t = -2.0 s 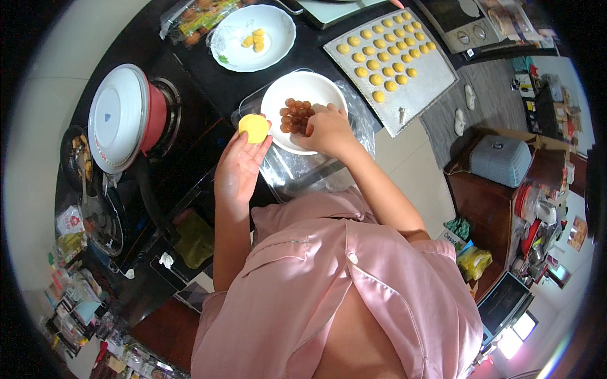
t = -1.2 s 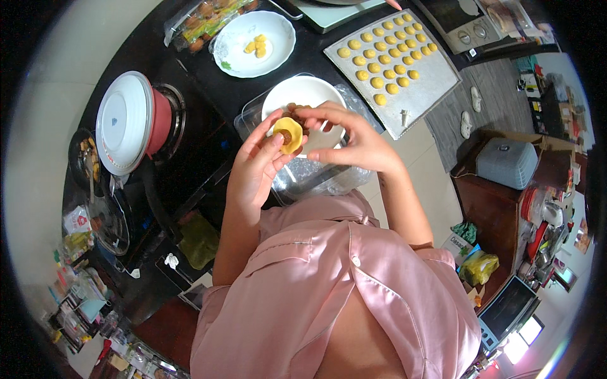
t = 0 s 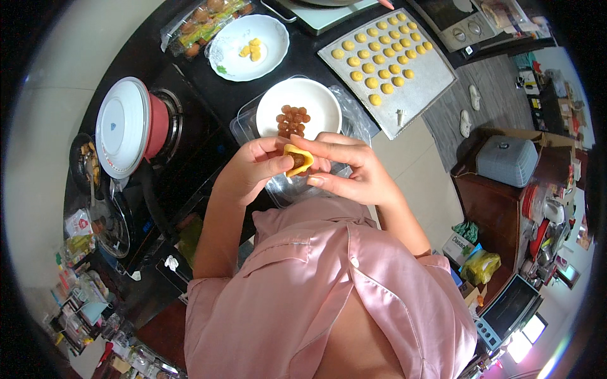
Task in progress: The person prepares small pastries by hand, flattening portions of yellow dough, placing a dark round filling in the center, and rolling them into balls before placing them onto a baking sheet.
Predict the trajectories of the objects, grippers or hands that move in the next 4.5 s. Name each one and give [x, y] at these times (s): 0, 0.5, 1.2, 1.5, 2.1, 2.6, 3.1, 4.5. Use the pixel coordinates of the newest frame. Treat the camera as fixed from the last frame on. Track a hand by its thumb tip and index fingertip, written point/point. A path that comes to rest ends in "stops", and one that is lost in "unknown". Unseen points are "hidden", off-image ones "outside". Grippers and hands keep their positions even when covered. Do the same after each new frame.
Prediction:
yellow dough piece: [299, 160] [302, 169] [303, 159] [304, 143] [315, 157] [311, 156] [306, 151] [319, 153]
dark brown filling ball: [297, 160] [300, 154] [303, 146] [305, 142] hidden hidden [303, 151] [317, 152]
left hand: [287, 160]/[302, 147] [297, 161]/[305, 156] [292, 151]/[304, 148] [286, 147]/[300, 146] [302, 158]/[313, 154] [289, 151]/[312, 150] [288, 150]/[310, 140] [289, 147]/[311, 135]
right hand: [310, 175]/[295, 146] [309, 180]/[295, 147] [301, 167]/[287, 134] [310, 153]/[296, 126] [302, 173]/[292, 134] [300, 167]/[289, 132] [304, 170]/[296, 121] [307, 168]/[297, 118]

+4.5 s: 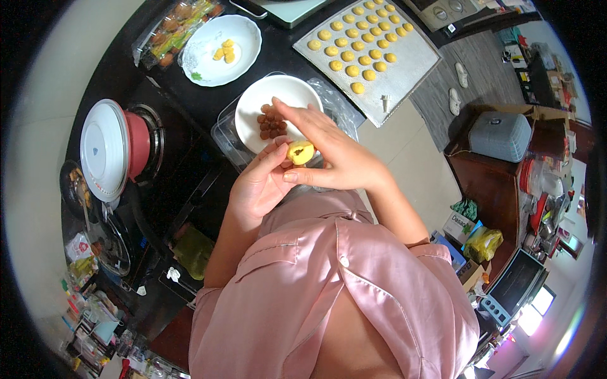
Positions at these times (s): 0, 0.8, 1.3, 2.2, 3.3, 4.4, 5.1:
yellow dough piece: [301, 153] [295, 142] [292, 142] [296, 132] [296, 140] [293, 146] [289, 143]
left hand: [270, 149]/[292, 134] [271, 138]/[285, 119] [268, 135]/[284, 118] [269, 127]/[295, 109] [275, 139]/[289, 121] [263, 128]/[295, 114] [269, 122]/[290, 106]
right hand: [289, 170]/[273, 120] [285, 150]/[273, 115] [287, 142]/[270, 117] [294, 145]/[283, 114] [297, 122]/[273, 124] [291, 158]/[279, 133] [293, 166]/[282, 124]

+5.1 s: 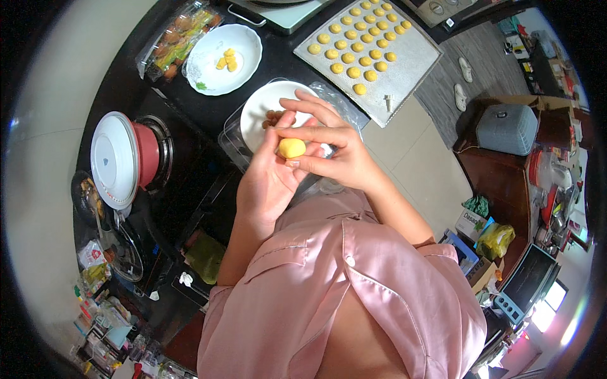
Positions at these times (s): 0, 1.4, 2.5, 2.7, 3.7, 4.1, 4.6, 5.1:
left hand: [270, 128]/[291, 112] [269, 134]/[304, 128] [275, 106]/[315, 89] [269, 112]/[315, 98] [234, 118]/[284, 89] [260, 120]/[310, 100] [235, 119]/[286, 96] [267, 115]/[311, 98]
right hand: [295, 170]/[282, 130] [290, 173]/[276, 135] [250, 148]/[246, 101] [238, 159]/[226, 110] [245, 166]/[236, 116] [229, 177]/[214, 124] [252, 164]/[244, 116] [230, 149]/[224, 101]

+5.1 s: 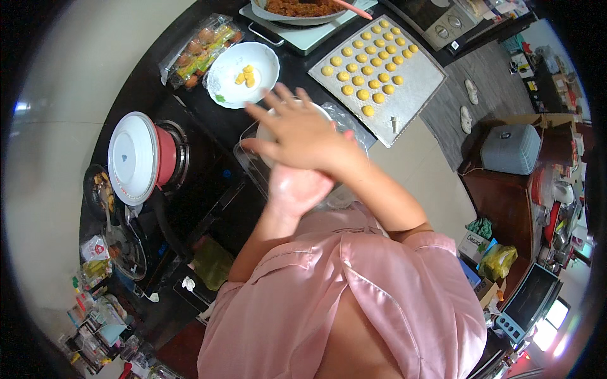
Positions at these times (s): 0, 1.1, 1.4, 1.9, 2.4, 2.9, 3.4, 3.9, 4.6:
yellow dough piece: hidden hidden hidden hidden hidden [290, 156] [317, 131] [373, 110] [403, 103]
left hand: [282, 130]/[323, 117] [251, 136]/[296, 111] [264, 132]/[305, 115] [252, 130]/[294, 110] [272, 130]/[320, 117] [270, 117]/[309, 99] [304, 112]/[329, 104] [349, 89]/[379, 97] [382, 71]/[409, 77]
right hand: [247, 159]/[244, 114] [255, 189]/[241, 146] [258, 194]/[245, 149] [272, 151]/[275, 114] [235, 169]/[228, 126] [365, 86]/[333, 77] [327, 155]/[331, 119] [368, 125]/[374, 98] [402, 116]/[408, 92]

